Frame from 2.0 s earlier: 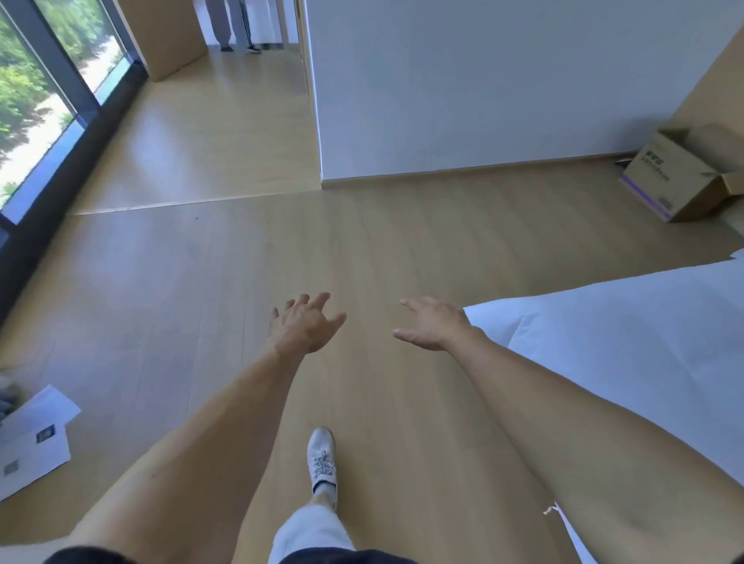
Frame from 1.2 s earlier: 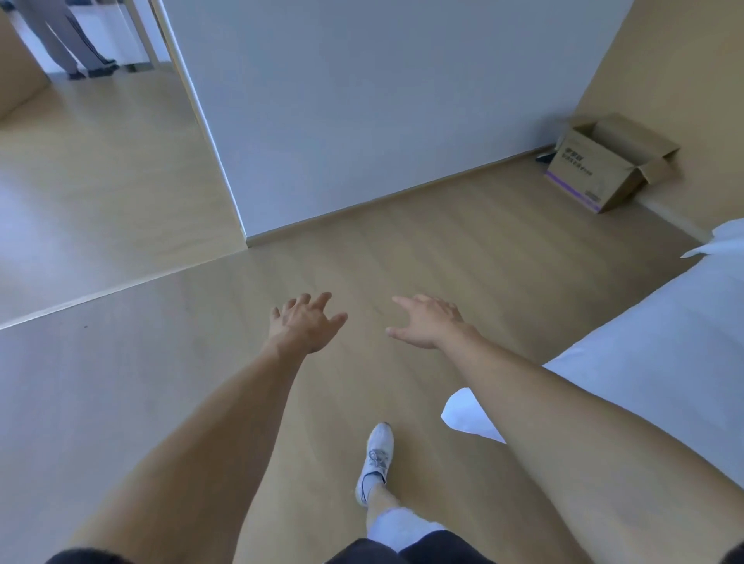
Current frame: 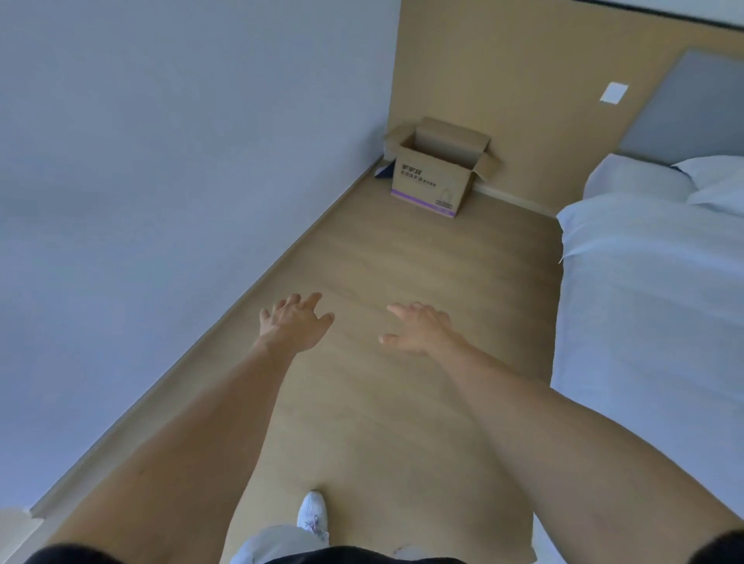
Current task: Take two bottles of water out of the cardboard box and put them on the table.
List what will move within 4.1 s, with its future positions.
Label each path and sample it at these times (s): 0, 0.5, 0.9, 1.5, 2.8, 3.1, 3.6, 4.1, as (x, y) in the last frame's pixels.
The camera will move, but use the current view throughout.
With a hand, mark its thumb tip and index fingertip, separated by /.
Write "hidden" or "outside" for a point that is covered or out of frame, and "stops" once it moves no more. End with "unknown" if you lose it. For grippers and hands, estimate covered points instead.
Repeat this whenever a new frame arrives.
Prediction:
left hand: (330, 312)/(318, 293) (344, 228)/(338, 218) (369, 170)/(364, 164) (388, 121)/(388, 122) (438, 87)/(437, 87) (442, 90)/(441, 91) (441, 116)/(442, 116) (435, 149)/(437, 146)
right hand: (379, 337)/(391, 306) (374, 251)/(388, 237) (398, 185)/(408, 178) (415, 131)/(422, 129) (457, 90)/(463, 95) (456, 92)/(460, 95) (453, 119)/(458, 121) (449, 152)/(453, 152)

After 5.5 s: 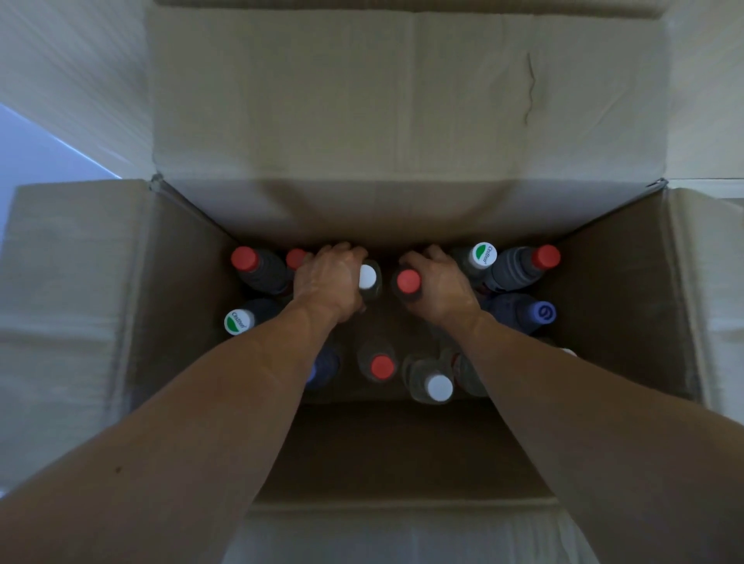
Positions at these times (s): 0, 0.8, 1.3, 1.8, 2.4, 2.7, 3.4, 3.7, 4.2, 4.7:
white-capped Wahaha water bottle: (369, 280) (364, 264) hidden hidden hidden hidden hidden hidden hidden hidden
red-capped Nongfu Spring water bottle: (407, 284) (442, 280) hidden hidden hidden hidden hidden hidden hidden hidden
left hand: (362, 311)/(361, 255) (358, 292)/(352, 228) unknown
right hand: (402, 295)/(402, 261) (443, 310)/(451, 219) unknown

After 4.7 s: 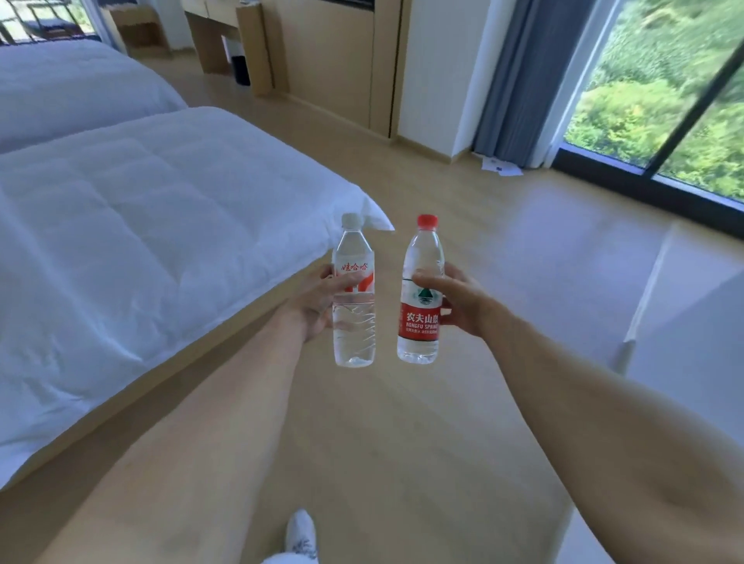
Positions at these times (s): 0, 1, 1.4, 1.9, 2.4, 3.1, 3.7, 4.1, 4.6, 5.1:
white-capped Wahaha water bottle: (353, 293) (423, 165) (445, 151) (472, 119) (464, 108) (427, 71) (398, 54) (371, 53) (328, 37) (302, 32)
red-capped Nongfu Spring water bottle: (421, 292) (463, 181) (477, 163) (499, 126) (488, 107) (450, 67) (414, 54) (386, 52) (345, 38) (316, 34)
left hand: (369, 277)/(363, 273) (436, 151)/(436, 160) (456, 137)/(452, 147) (481, 107)/(474, 113) (470, 98)/(466, 103) (432, 61)/(428, 68) (402, 44)/(397, 51) (373, 44)/(369, 51) (329, 29)/(327, 34) (303, 24)/(300, 30)
right hand: (410, 282)/(415, 269) (455, 169)/(466, 169) (472, 152)/(479, 153) (497, 115)/(499, 118) (484, 99)/(486, 100) (448, 60)/(448, 63) (412, 48)/(409, 52) (383, 46)/(381, 50) (342, 32)/(340, 37) (313, 27)/(311, 33)

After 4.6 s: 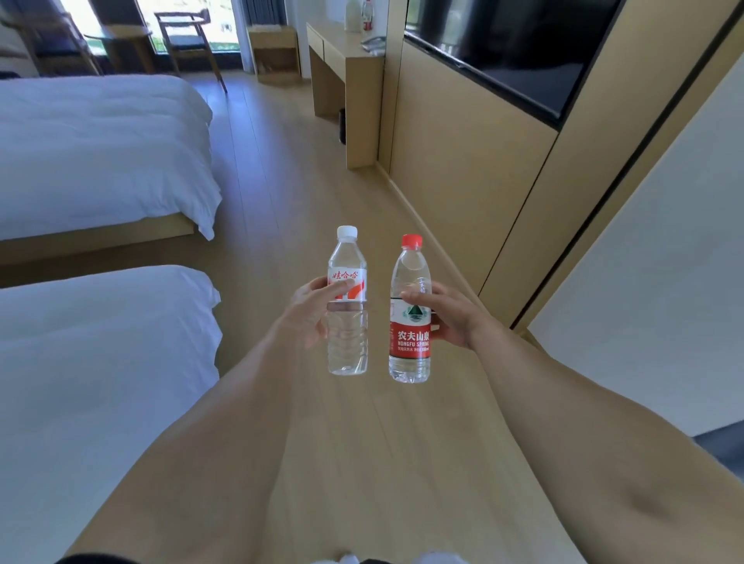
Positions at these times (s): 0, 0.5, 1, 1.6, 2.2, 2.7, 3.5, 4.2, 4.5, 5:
white-capped Wahaha water bottle: (346, 303) (326, 212) (321, 158) (282, 113) (270, 87) (266, 62) (268, 41) (277, 21) (285, 17) (304, 11)
red-capped Nongfu Spring water bottle: (410, 312) (367, 217) (353, 161) (312, 115) (296, 88) (288, 63) (285, 42) (291, 24) (298, 21) (315, 14)
left hand: (357, 286)/(355, 284) (332, 196)/(328, 202) (323, 144)/(321, 149) (284, 102)/(284, 107) (271, 76)/(271, 83) (267, 51)/(266, 59) (269, 33)/(270, 38) (278, 13)/(279, 20) (286, 9)/(287, 15) (305, 5)/(309, 10)
right hand: (402, 299)/(402, 292) (359, 205)/(361, 207) (347, 151)/(347, 155) (305, 106)/(310, 111) (290, 80)/(294, 84) (283, 55)/(286, 61) (280, 35)/(285, 40) (287, 18)/(290, 23) (294, 14)/(298, 19) (313, 8)/(319, 13)

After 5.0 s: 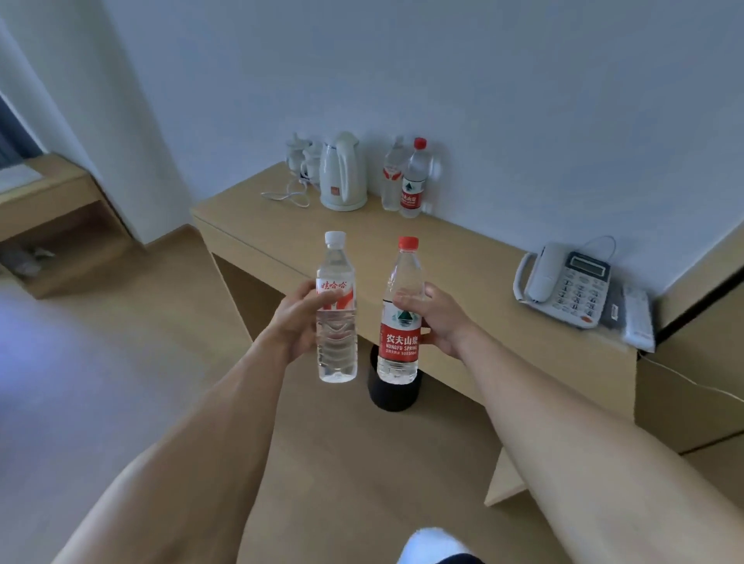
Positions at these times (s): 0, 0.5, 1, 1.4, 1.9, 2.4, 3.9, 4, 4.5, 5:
white-capped Wahaha water bottle: (336, 309) (381, 238) (417, 196) (427, 186) (429, 188) (424, 175) (429, 159) stops
red-capped Nongfu Spring water bottle: (402, 313) (439, 264) (466, 229) (475, 226) (469, 232) (468, 233) (459, 207) stops
left hand: (344, 298)/(338, 289) (390, 237)/(386, 229) (421, 211)/(419, 193) (430, 203)/(431, 185) (429, 206)/(434, 188) (437, 171)/(444, 160) (433, 151)/(452, 141) (431, 152)/(452, 142) (425, 148)/(450, 146) (444, 138)/(448, 133)
right hand: (391, 301)/(398, 292) (428, 239)/(439, 237) (454, 210)/(469, 201) (459, 209)/(477, 197) (452, 217)/(471, 205) (451, 218)/(471, 203) (453, 185)/(468, 174) (453, 185)/(470, 174) (456, 186)/(471, 174) (463, 182)/(476, 167)

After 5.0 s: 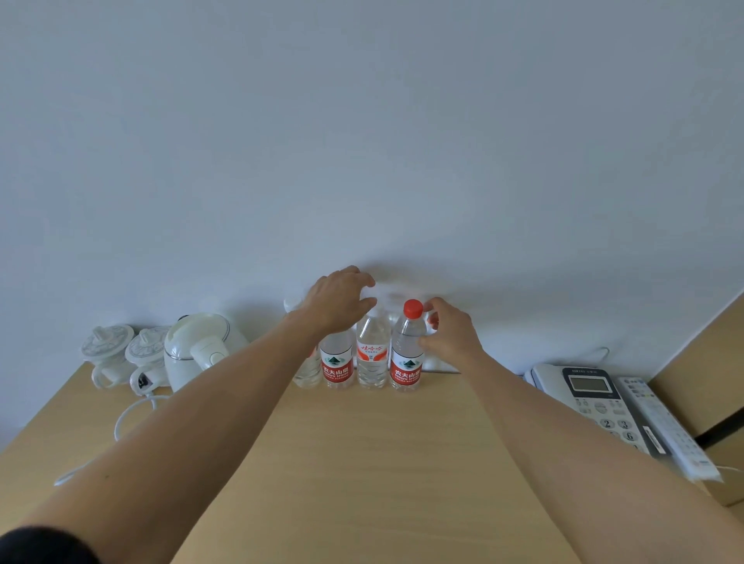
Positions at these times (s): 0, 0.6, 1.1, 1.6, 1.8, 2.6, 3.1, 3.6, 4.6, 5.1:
left hand: (373, 294)/(371, 279) (452, 280)/(444, 268) (625, 371)/(610, 350) outside outside unknown
right hand: (418, 340)/(424, 311) (515, 315)/(516, 305) (729, 454)/(728, 449) outside unknown

